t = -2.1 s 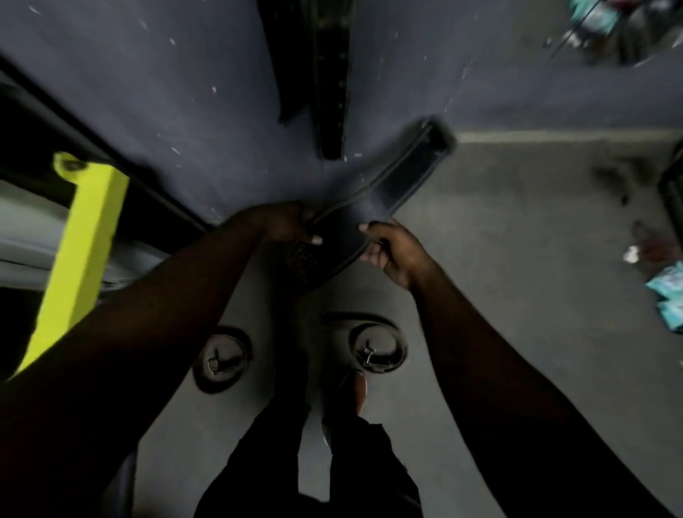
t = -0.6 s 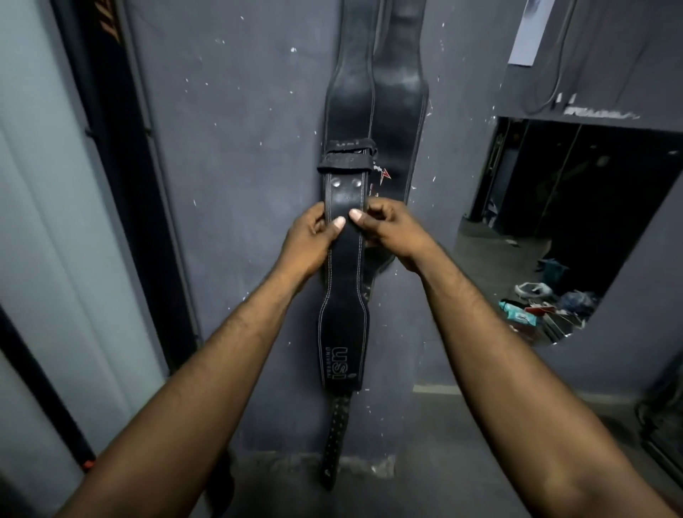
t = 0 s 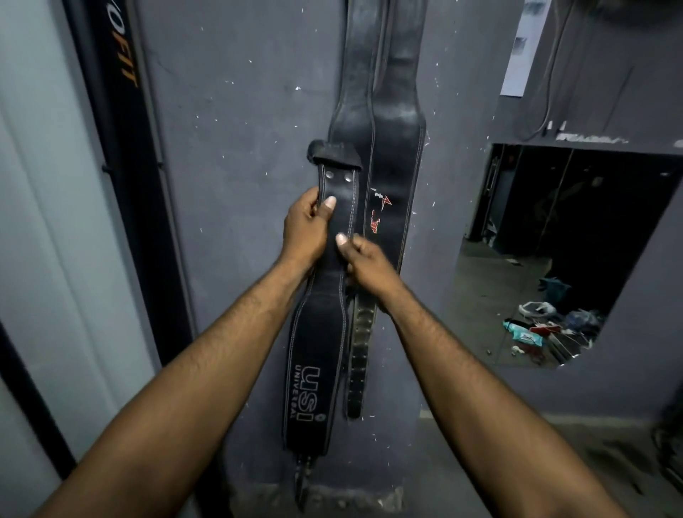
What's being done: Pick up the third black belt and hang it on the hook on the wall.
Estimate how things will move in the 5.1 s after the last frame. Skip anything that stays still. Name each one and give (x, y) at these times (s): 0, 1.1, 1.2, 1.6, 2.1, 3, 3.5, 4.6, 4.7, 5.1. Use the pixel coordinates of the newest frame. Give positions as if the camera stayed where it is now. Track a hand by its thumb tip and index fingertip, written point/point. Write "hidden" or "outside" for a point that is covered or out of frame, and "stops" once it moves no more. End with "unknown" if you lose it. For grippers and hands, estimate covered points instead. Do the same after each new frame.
black leather USI weightlifting belt: (317, 358) (357, 343) (360, 341) (362, 336) (365, 328) (361, 310) (345, 318) (355, 337) (351, 335) (355, 320)
left hand: (332, 200)/(339, 197) (356, 195)/(350, 181) (362, 220)/(350, 188) (350, 209)/(326, 182) (349, 202)/(334, 174) (353, 182)/(338, 153) (348, 169)/(343, 158) (355, 284)/(353, 270) (354, 284)/(350, 272) (348, 299)/(332, 291)
right hand: (336, 241)/(341, 258) (365, 285)/(361, 284) (366, 281)/(363, 281) (363, 284)/(359, 280) (369, 298)/(367, 293) (366, 330)/(370, 313) (359, 319)/(358, 324) (369, 202)/(375, 170) (368, 203)/(375, 173) (374, 190)/(381, 160)

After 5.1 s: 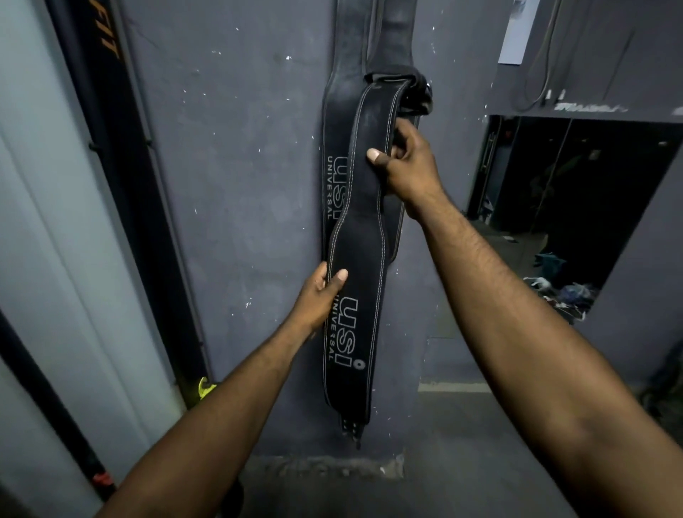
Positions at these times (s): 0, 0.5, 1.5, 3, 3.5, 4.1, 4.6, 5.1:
black leather USI weightlifting belt: (355, 294) (365, 290) (363, 338) (318, 162) (307, 164) (302, 174) (306, 182) (305, 186)
left hand: (347, 274)/(330, 268) (353, 299)/(356, 288) (339, 132)/(345, 133) outside outside (301, 77)/(300, 76) (299, 120)/(294, 109) (305, 175)/(297, 166)
right hand: (371, 161)/(378, 129) (382, 143)/(391, 110) (364, 202)/(368, 191) outside outside (308, 83)/(312, 81) (313, 113)/(322, 103) (306, 175)/(316, 174)

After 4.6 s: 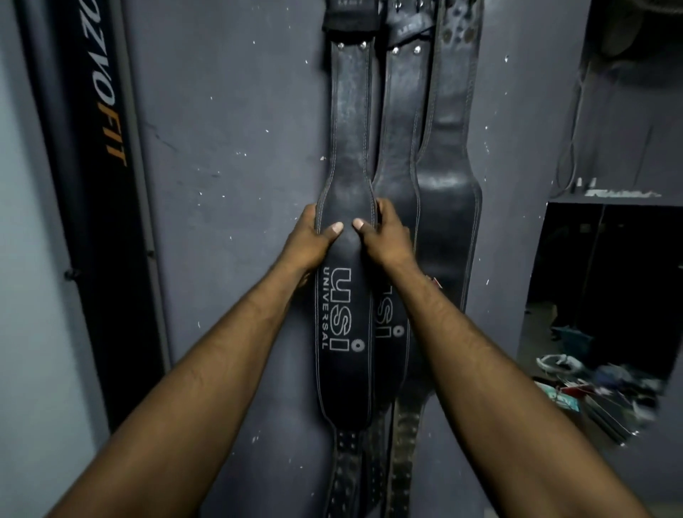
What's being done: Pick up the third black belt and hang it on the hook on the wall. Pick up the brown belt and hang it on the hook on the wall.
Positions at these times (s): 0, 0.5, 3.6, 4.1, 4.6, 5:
black leather USI weightlifting belt: (346, 299) (333, 339) hidden hidden hidden hidden
left hand: (339, 228)/(331, 213) (344, 291)/(332, 277) outside unknown
right hand: (356, 220)/(365, 207) (345, 290)/(354, 286) outside unknown

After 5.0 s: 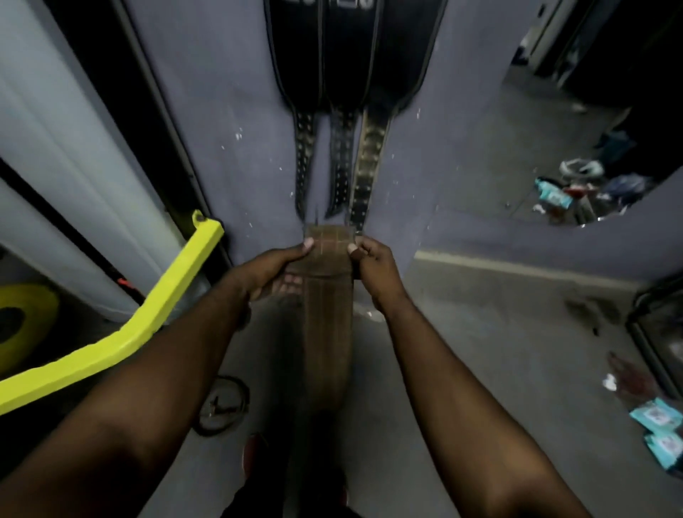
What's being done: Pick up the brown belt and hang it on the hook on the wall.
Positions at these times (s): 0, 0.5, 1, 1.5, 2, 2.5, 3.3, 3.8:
brown leather weightlifting belt: (328, 342) (324, 182) (293, 122) (304, 120) (325, 89) (335, 66) (290, 89) (282, 56)
left hand: (314, 239)/(321, 259) (315, 68)/(320, 45) outside outside outside outside outside outside
right hand: (349, 249)/(338, 250) outside outside outside outside/(341, 20) (364, 63)/(364, 85) (317, 146)/(315, 138) outside

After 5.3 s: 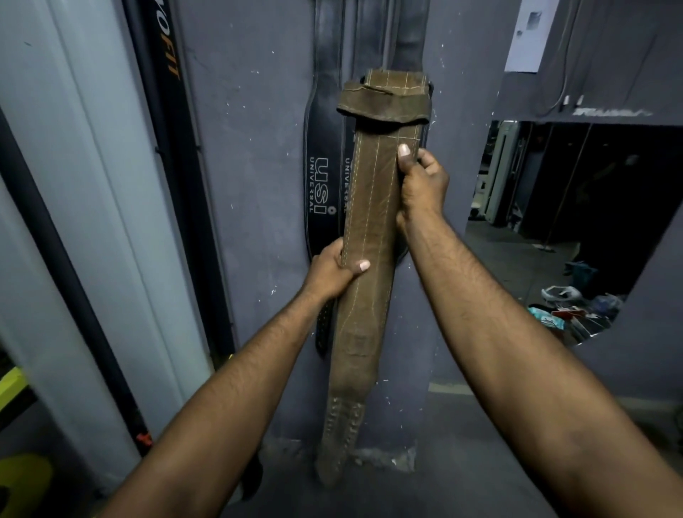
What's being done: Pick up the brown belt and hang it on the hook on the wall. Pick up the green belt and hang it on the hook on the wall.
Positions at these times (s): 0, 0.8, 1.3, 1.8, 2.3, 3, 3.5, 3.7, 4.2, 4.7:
brown leather weightlifting belt: (366, 278) (351, 297) (342, 294) (297, 241) (260, 166) (300, 105) (292, 108) (283, 108) (253, 113) (272, 34)
left hand: (369, 265)/(362, 248) (350, 335)/(338, 329) (313, 118)/(334, 139) (313, 153)/(311, 135) (282, 99)/(268, 71) outside outside outside (287, 131)/(277, 121) (263, 351)/(267, 347)
right hand: (398, 153)/(396, 155) (385, 159)/(383, 161) (365, 185)/(359, 188) (355, 139)/(352, 120) (321, 90)/(330, 71) outside outside outside (305, 137)/(302, 119) (298, 319)/(297, 320)

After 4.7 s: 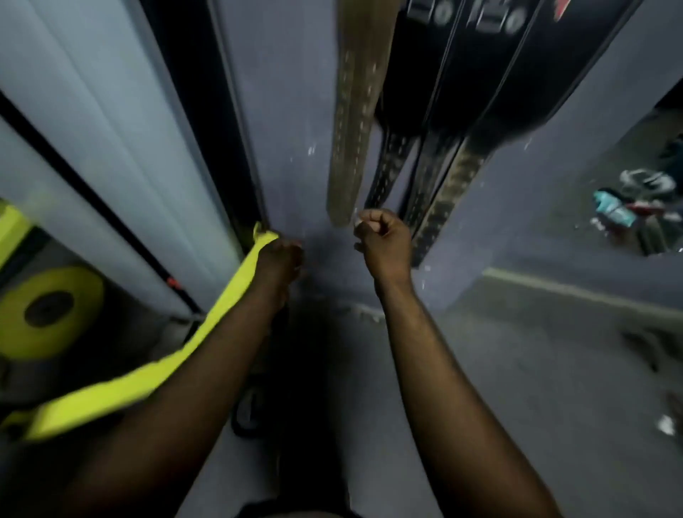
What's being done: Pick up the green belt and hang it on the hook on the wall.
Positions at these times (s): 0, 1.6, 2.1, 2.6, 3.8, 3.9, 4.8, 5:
olive green weightlifting belt: (250, 411) hidden (326, 383) (432, 360) (547, 280) (542, 259) (465, 163) (425, 162)

